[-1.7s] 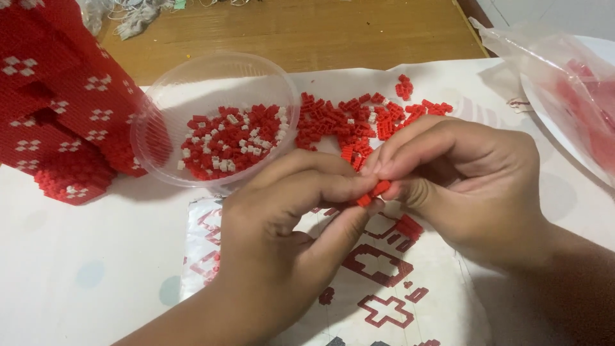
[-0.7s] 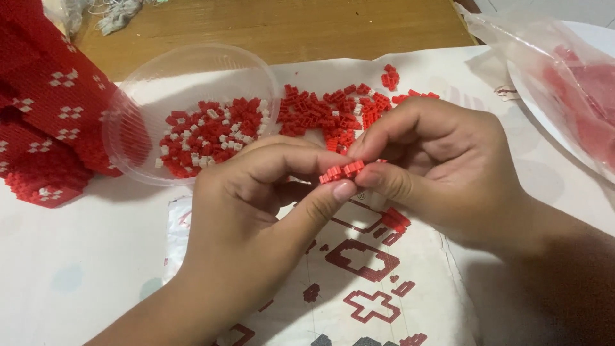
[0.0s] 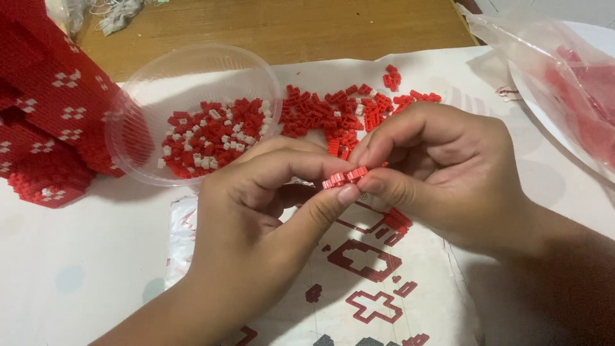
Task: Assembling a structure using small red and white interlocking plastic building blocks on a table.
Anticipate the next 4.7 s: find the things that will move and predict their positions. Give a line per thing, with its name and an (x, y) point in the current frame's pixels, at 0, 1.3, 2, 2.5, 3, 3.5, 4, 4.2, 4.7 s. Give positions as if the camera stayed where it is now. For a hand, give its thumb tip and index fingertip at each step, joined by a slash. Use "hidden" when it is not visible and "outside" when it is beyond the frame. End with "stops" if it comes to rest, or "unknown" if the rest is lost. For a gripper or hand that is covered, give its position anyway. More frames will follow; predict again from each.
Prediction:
small red block assembly: (344, 178) (312, 146) (308, 142) (309, 144) (314, 147) (316, 146) (324, 154) (327, 159) (334, 164)
left hand: (357, 191)/(358, 172) (315, 154)/(317, 146) (311, 148)/(315, 142) (313, 149)/(317, 143) (317, 153)/(319, 145) (317, 153)/(319, 143) (326, 163)/(324, 154) (331, 166)/(330, 156) (321, 171)/(355, 151)
right hand: (365, 188)/(370, 163) (380, 157)/(372, 152) (400, 123)/(389, 121) (395, 123)/(386, 118) (413, 118)/(383, 127) (432, 92)/(403, 85) (446, 81)/(410, 87) (447, 77)/(416, 80) (408, 100)/(407, 97)

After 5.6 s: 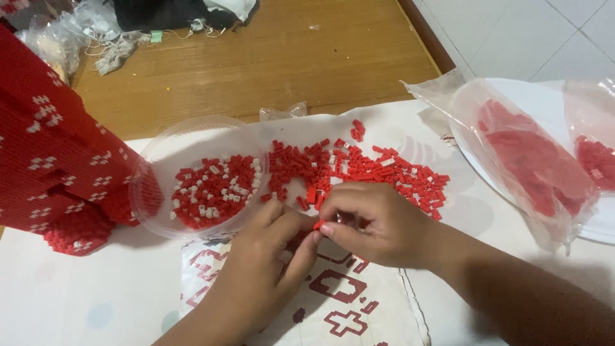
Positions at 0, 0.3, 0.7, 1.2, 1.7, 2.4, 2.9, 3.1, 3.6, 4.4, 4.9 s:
small red block assembly: (318, 226) (310, 219) (308, 217) (305, 215) (298, 219) (298, 221) (294, 216) (295, 215) (303, 212) stops
left hand: (318, 236)/(318, 231) (310, 229)/(308, 228) (311, 225)/(311, 205) (309, 227)/(309, 200) (308, 228)/(299, 205) (308, 229)/(299, 209) (301, 225)/(295, 205) (294, 220)/(296, 204) (293, 219)/(299, 199) stops
right hand: (322, 228)/(329, 231) (323, 248)/(336, 257) (342, 194)/(339, 198) (324, 216)/(320, 204) (319, 230)/(313, 211) (317, 228)/(312, 212) (324, 222)/(319, 205) (324, 223)/(320, 206) (325, 223)/(321, 209) (330, 220)/(324, 206) (331, 220)/(326, 207)

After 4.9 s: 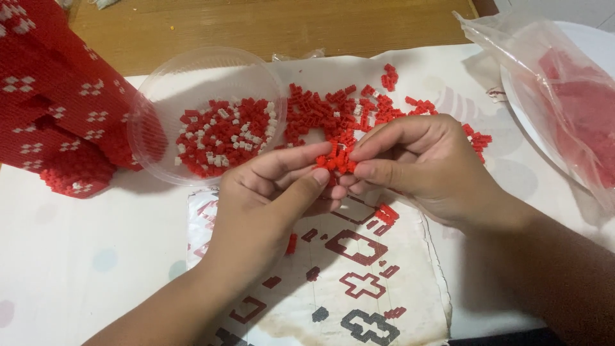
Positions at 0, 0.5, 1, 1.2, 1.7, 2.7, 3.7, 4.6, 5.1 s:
small red block assembly: (335, 163) (336, 165) (336, 165) (335, 167) (337, 168) (338, 171) (338, 169) (325, 180) (313, 163)
left hand: (322, 174)/(331, 146) (324, 176)/(331, 147) (325, 177)/(331, 148) (326, 181)/(332, 148) (330, 185)/(329, 138) (331, 190)/(334, 152) (329, 185)/(334, 150) (335, 188)/(302, 176) (317, 168)/(315, 148)
right hand: (362, 175)/(357, 159) (363, 173)/(357, 158) (359, 174)/(356, 159) (360, 176)/(362, 161) (359, 177)/(367, 166) (360, 179)/(369, 170) (361, 175)/(365, 163) (357, 185)/(357, 175) (390, 212)/(400, 219)

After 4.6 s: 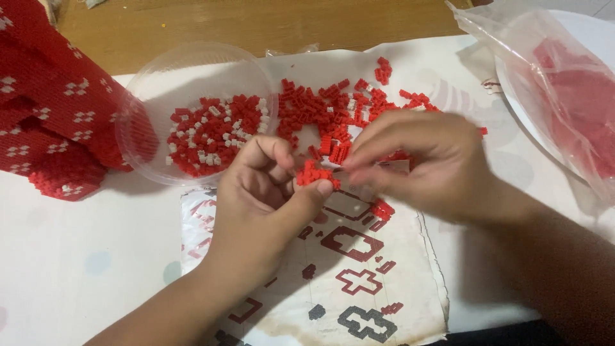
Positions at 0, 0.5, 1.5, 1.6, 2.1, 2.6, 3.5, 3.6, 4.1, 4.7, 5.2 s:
small red block assembly: (316, 176) (304, 159) (312, 167) (312, 167) (313, 165) (318, 162) (324, 163) (324, 163) (326, 166) (329, 167) (325, 161)
small red brick: (381, 211) (381, 212) (358, 183) (360, 175) (349, 171) (348, 163) (343, 158) (343, 158) (344, 158) (347, 158) hidden
left hand: (327, 184)/(293, 172) (309, 164)/(306, 144) (319, 175)/(312, 156) (319, 174)/(311, 156) (319, 175)/(315, 154) (306, 169)/(318, 143) (311, 172)/(319, 149) (311, 172)/(319, 152) (315, 178)/(321, 153) (319, 181)/(326, 157) (306, 167)/(315, 145)
right hand: (350, 181)/(349, 170) (385, 207)/(395, 214) (358, 198)/(362, 187) (361, 193)/(370, 170) (354, 180)/(344, 165) (358, 170)/(352, 159) (354, 163)/(345, 157) (353, 163)/(346, 158) (352, 166)/(346, 158) (356, 168)/(354, 154) (362, 154)/(344, 151)

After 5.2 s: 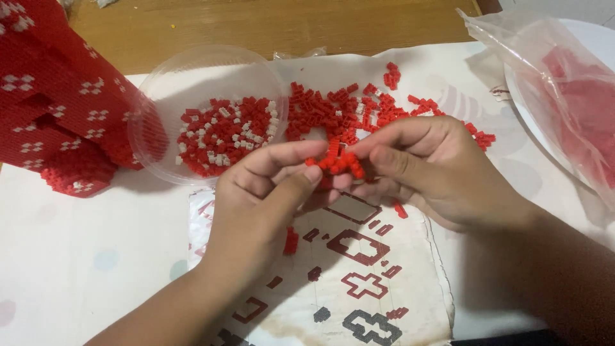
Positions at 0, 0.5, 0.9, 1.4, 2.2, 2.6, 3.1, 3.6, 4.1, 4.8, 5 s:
small red block assembly: (335, 164) (321, 180) (299, 167) (322, 170) (315, 171) (310, 164) (313, 171) (315, 173) (315, 174) (319, 177) (324, 179)
small red brick: hidden hidden hidden hidden hidden hidden hidden hidden (356, 164) (356, 176) (353, 179)
left hand: (316, 170)/(326, 148) (329, 183)/(311, 170) (307, 174)/(239, 180) (320, 170)/(304, 164) (320, 168)/(289, 173) (319, 167)/(316, 140) (328, 176)/(319, 149) (330, 175)/(325, 162) (334, 184)/(325, 163) (330, 181)/(332, 166) (333, 183)/(336, 168)
right hand: (372, 158)/(354, 155) (398, 112)/(383, 127) (392, 112)/(385, 124) (370, 183)/(362, 185) (375, 141)/(376, 146) (382, 144)/(382, 143) (394, 163)/(381, 161) (384, 150)/(382, 152) (364, 168)/(348, 156) (358, 179)/(350, 169) (356, 184)/(349, 169)

